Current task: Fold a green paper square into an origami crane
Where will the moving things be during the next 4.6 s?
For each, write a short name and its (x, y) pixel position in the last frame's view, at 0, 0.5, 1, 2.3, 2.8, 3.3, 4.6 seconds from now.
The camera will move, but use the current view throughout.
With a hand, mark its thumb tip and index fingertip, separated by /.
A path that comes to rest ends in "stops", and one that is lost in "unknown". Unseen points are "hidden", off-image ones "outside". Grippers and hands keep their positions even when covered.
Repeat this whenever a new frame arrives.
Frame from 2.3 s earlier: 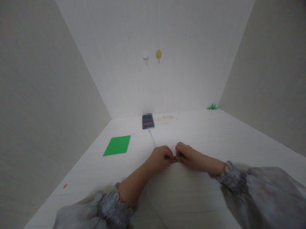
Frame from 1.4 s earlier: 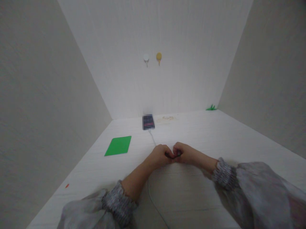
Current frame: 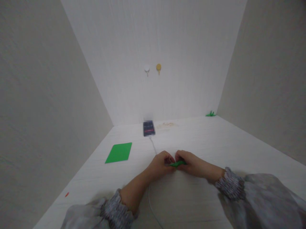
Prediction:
folded green origami paper: (177, 164) (169, 150) (171, 147) (171, 150) (172, 152) (169, 149) (167, 151)
left hand: (176, 169)/(174, 162) (171, 149)/(168, 150) (170, 145)/(172, 149) (171, 149)/(169, 150) (172, 153)/(170, 152) (170, 150)/(168, 151) (164, 149)/(161, 146)
right hand: (178, 167)/(178, 164) (174, 148)/(176, 143) (172, 146)/(175, 145) (172, 148)/(173, 149) (173, 152)/(173, 151) (170, 154)/(169, 150) (169, 151)/(169, 149)

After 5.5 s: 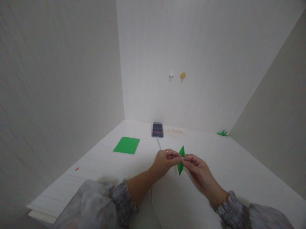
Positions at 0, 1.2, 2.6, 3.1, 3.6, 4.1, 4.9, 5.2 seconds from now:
left hand: (183, 159)/(181, 158) (184, 157)/(179, 155) (188, 162)/(183, 154) (187, 163)/(184, 157) (185, 163)/(183, 159) (185, 162)/(183, 159) (185, 165)/(184, 162) (185, 165)/(183, 158)
right hand: (184, 162)/(185, 161) (185, 159)/(186, 157) (190, 159)/(191, 154) (189, 161)/(190, 158) (187, 162)/(187, 161) (187, 164)/(187, 162) (190, 165)/(188, 167) (187, 164)/(188, 162)

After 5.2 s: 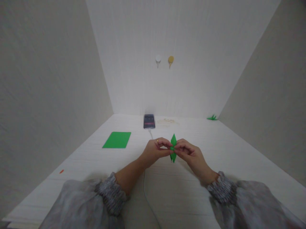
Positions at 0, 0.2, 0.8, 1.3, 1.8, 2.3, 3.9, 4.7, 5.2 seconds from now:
folded green origami paper: (173, 148) (172, 149) (172, 148) (173, 149) (172, 148) (175, 150) (175, 149) (175, 146) (175, 142)
left hand: (173, 153)/(171, 146) (172, 152)/(167, 142) (172, 151)/(166, 142) (173, 152)/(167, 142) (174, 150)/(167, 142) (176, 151)/(169, 143) (175, 151)/(166, 141) (173, 146)/(173, 143) (174, 147)/(173, 145)
right hand: (175, 151)/(176, 149) (174, 152)/(177, 143) (174, 149)/(173, 149) (174, 148)/(172, 149) (173, 149)/(172, 149) (174, 148)/(175, 151) unknown

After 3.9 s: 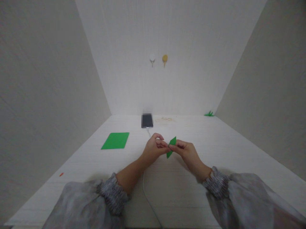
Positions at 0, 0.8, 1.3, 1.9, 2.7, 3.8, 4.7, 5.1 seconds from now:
folded green origami paper: (171, 147) (171, 145) (170, 141) (171, 138) (170, 140) (172, 148) stops
left hand: (171, 149)/(163, 140) (169, 145)/(169, 142) (170, 145)/(169, 144) (172, 144)/(166, 138) (170, 145)/(166, 140) (173, 148)/(166, 143) (170, 150)/(166, 144) (171, 153)/(168, 144)

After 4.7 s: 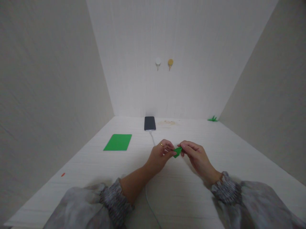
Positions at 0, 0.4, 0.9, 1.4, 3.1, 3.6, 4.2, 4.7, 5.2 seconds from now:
folded green origami paper: (177, 151) (177, 151) (175, 152) (175, 152) (143, 140) (145, 143) stops
left hand: (177, 153)/(173, 148) (178, 157)/(174, 148) (177, 157)/(175, 151) (178, 157)/(177, 151) (142, 138)/(142, 139) (145, 140)/(145, 141) stops
right hand: (182, 145)/(179, 149) (182, 146)/(179, 146) (180, 151)/(180, 151) (180, 151)/(178, 151) (147, 125)/(152, 123) unknown

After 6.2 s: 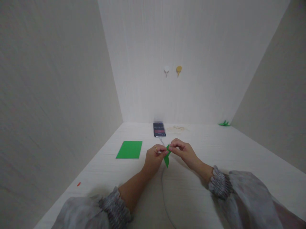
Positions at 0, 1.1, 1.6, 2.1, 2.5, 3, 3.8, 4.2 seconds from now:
folded green origami paper: (167, 155) (170, 157) (191, 159) (193, 161) (189, 166) (189, 162) (188, 158) (190, 154)
left hand: (168, 151)/(167, 151) (171, 153)/(170, 154) (190, 154)/(190, 155) (193, 156)/(191, 157) (190, 161)/(188, 161) (189, 158)/(188, 157) (188, 158)/(187, 153) (185, 154)/(187, 151)
right hand: (170, 148)/(171, 150) (172, 147)/(172, 150) (192, 153)/(193, 153) (193, 152)/(195, 156) (194, 148)/(194, 152) (189, 154)/(191, 158) (188, 155)/(190, 157) (191, 153)/(190, 154)

